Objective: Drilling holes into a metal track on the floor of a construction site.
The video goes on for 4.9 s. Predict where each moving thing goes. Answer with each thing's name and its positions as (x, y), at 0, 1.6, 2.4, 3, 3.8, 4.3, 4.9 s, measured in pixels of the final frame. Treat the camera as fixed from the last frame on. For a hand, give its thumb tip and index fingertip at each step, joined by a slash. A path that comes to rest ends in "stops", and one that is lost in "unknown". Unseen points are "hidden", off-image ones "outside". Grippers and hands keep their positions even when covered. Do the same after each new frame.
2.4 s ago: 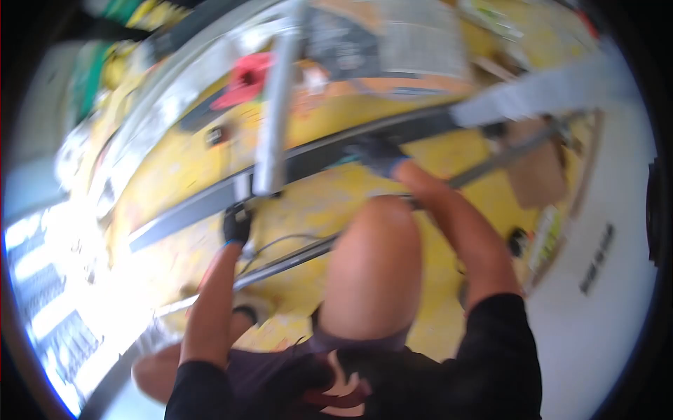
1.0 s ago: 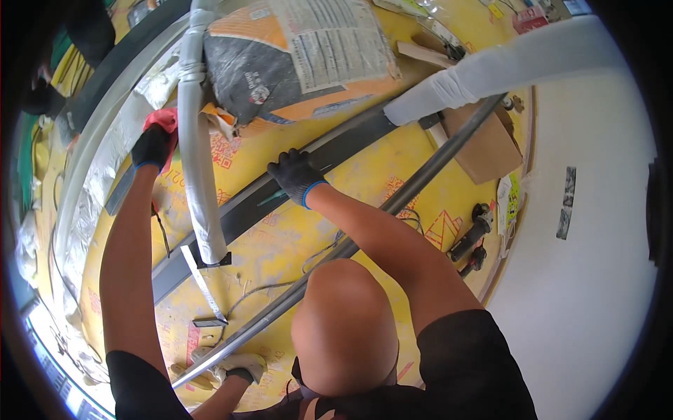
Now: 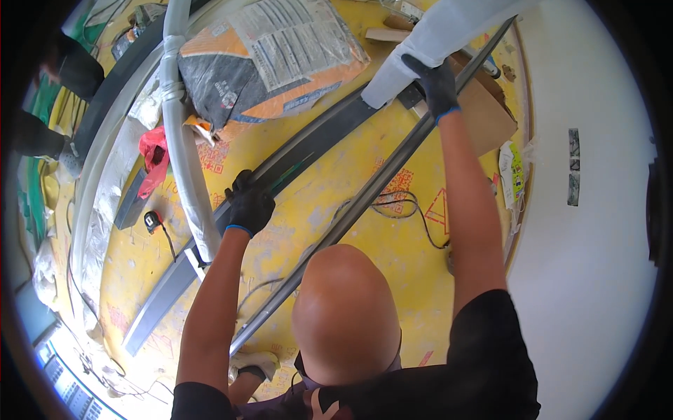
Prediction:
black and red cordless drill: (456, 222) (456, 222) (462, 246) (438, 319) (327, 274) (332, 270) (266, 237)
left hand: (268, 199)/(266, 185) (293, 240)/(296, 243) (273, 245)/(278, 245) (278, 238)/(281, 237) (279, 220)/(285, 217) (290, 219)/(299, 218) (301, 169)/(307, 166)
right hand: (410, 56)/(421, 50) (508, 215)/(517, 215) (478, 244)/(466, 246) (487, 264)/(488, 260) (364, 277)/(344, 269) (359, 304)/(337, 301) (316, 196)/(322, 187)

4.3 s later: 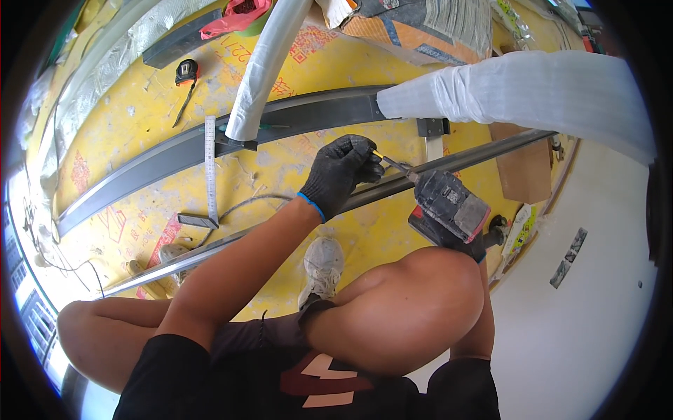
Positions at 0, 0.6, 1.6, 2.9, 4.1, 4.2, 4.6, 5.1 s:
black and red cordless drill: (450, 209) (426, 151) (406, 137) (409, 134) (400, 137) stops
left hand: (364, 144)/(371, 149) (376, 109)/(386, 110) (374, 121)/(391, 110) (387, 151)/(397, 170) (379, 163)/(382, 177) unknown
right hand: (407, 264)/(400, 250) (408, 137)/(412, 133) (390, 112)/(399, 113) (394, 104)/(394, 115) (382, 125)/(385, 130) (381, 119)/(384, 125) (380, 113)/(381, 121) (390, 103)/(384, 112)

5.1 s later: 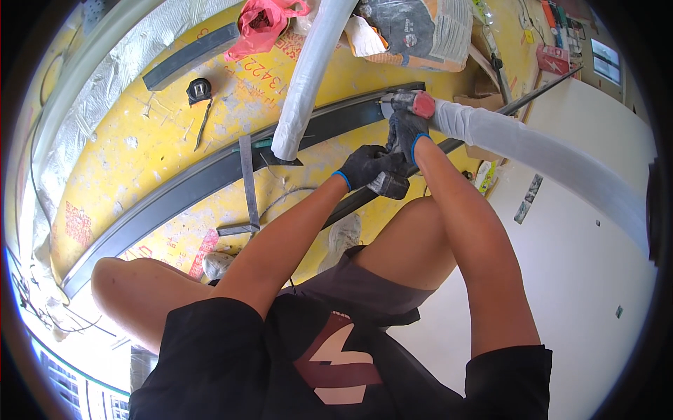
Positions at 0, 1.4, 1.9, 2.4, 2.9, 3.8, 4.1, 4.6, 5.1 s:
right hand: (394, 109)/(390, 117) (385, 129)/(386, 131) (386, 124)/(385, 129) (387, 119)/(386, 119) (390, 119)/(387, 127) (387, 119)/(386, 127) (386, 123)/(386, 128) (390, 112)/(386, 121) (400, 120)/(398, 113)

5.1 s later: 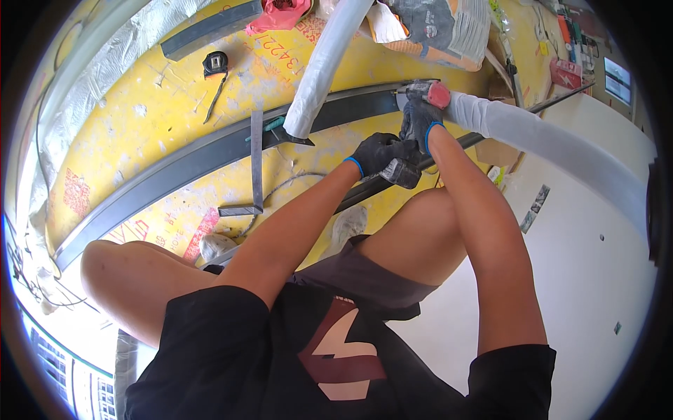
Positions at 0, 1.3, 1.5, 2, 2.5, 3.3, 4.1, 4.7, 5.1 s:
right hand: (415, 114)/(413, 108) (411, 96)/(407, 111) (406, 97)/(402, 110) (392, 115)/(394, 122) (407, 107)/(410, 111) (413, 91)/(417, 104) (411, 99)/(412, 107) (410, 93)/(416, 105) (410, 97)/(413, 113)

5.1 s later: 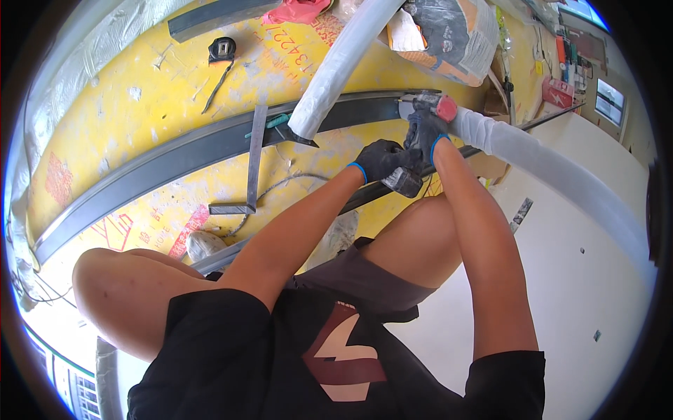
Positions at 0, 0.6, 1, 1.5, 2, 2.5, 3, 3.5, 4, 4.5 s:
black and red cordless drill: (420, 136) (417, 138) (414, 137) (418, 137) (421, 138) (406, 135) (420, 135) stops
right hand: (411, 108)/(412, 123) (410, 114)/(412, 123) (410, 114)/(406, 123) (413, 116)/(410, 123) (410, 122)/(407, 129) (400, 109)/(401, 120) (415, 103)/(415, 116) stops

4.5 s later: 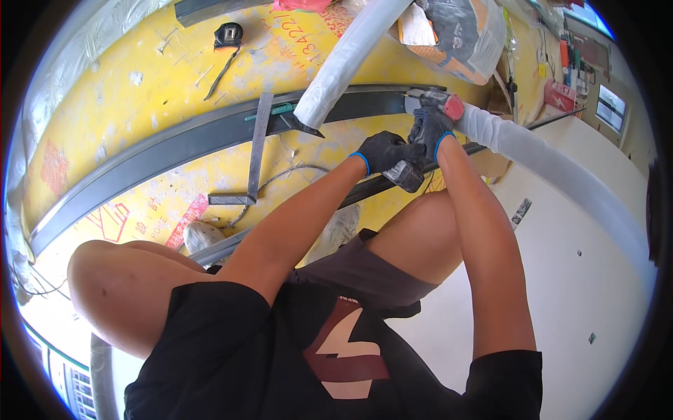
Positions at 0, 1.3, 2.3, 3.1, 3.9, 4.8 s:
black and red cordless drill: (426, 131) (425, 130) (421, 131) (425, 128) (423, 128) (447, 180)
left hand: (416, 151)/(401, 153) (416, 153)/(401, 157) (412, 151)/(399, 156) (412, 145)/(401, 150) (411, 143)/(399, 148) (394, 105)/(396, 111)
right hand: (425, 102)/(422, 116) (419, 112)/(417, 117) (414, 112)/(410, 118) (418, 98)/(420, 110) (422, 98)/(418, 111) (451, 153)/(452, 158)

